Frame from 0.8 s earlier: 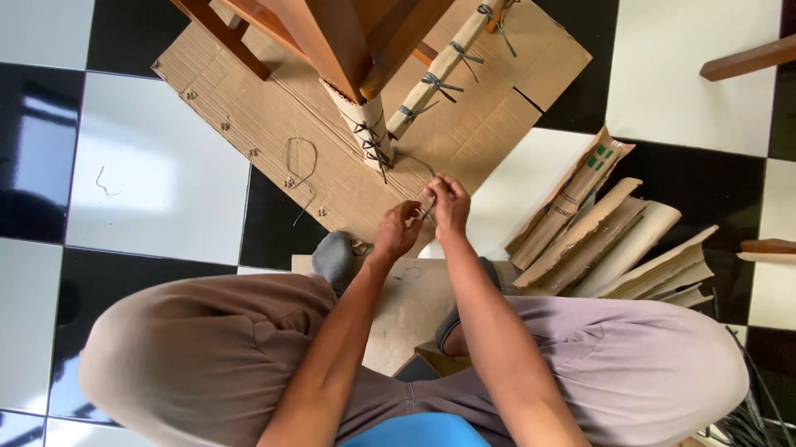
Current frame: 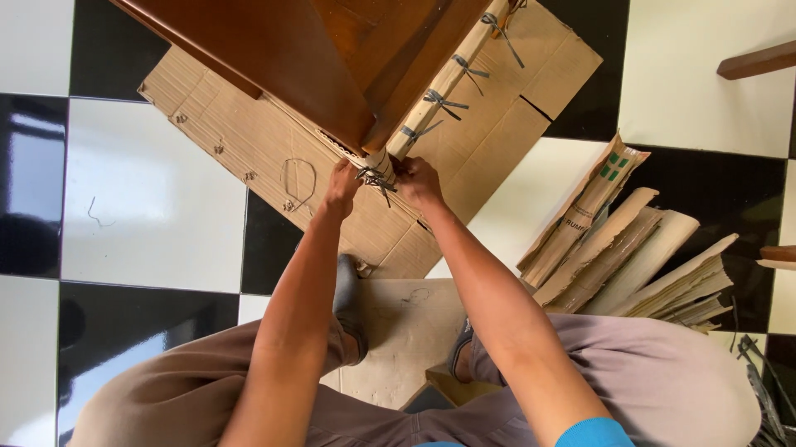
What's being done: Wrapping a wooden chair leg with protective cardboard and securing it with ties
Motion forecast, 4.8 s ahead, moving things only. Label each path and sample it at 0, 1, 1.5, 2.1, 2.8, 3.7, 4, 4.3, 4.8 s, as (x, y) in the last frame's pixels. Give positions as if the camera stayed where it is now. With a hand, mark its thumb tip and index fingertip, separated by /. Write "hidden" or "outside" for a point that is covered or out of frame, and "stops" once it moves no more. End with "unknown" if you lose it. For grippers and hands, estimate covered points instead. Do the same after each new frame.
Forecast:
dark gray tie string: (377, 178) (386, 167) (396, 190) (392, 202) (391, 186) stops
left hand: (358, 155)/(363, 156) (374, 177)/(372, 177) (392, 185)/(390, 187) (388, 180)/(387, 184) (389, 191)/(385, 179) (355, 166)/(390, 176) (383, 183)/(392, 174) (385, 193)/(386, 189) (375, 190)/(372, 198)
right hand: (397, 174)/(394, 174) (401, 184)/(403, 177) (398, 197)/(398, 190) (384, 218)/(382, 218) (392, 197)/(389, 187) (400, 186)/(401, 189) (398, 187)/(396, 183) (393, 190)/(387, 186) (409, 180)/(410, 177)

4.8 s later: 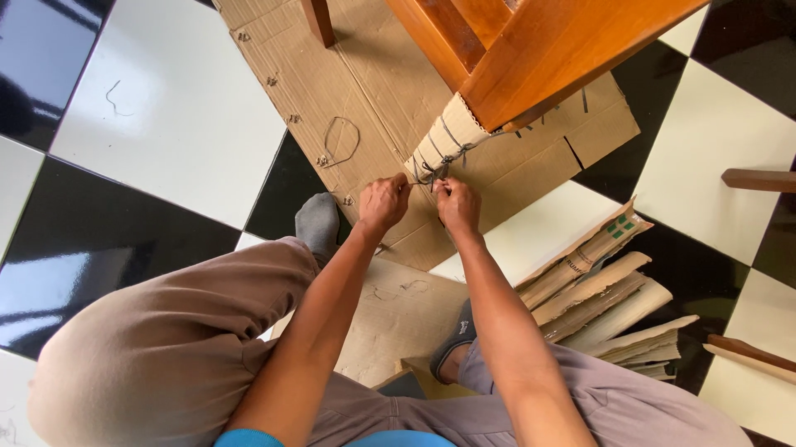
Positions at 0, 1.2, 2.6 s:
left hand: (407, 186)/(402, 193) (413, 192)/(415, 189) (412, 174)/(413, 180)
right hand: (438, 187)/(440, 185) (423, 184)/(420, 174) (417, 179)/(422, 180)

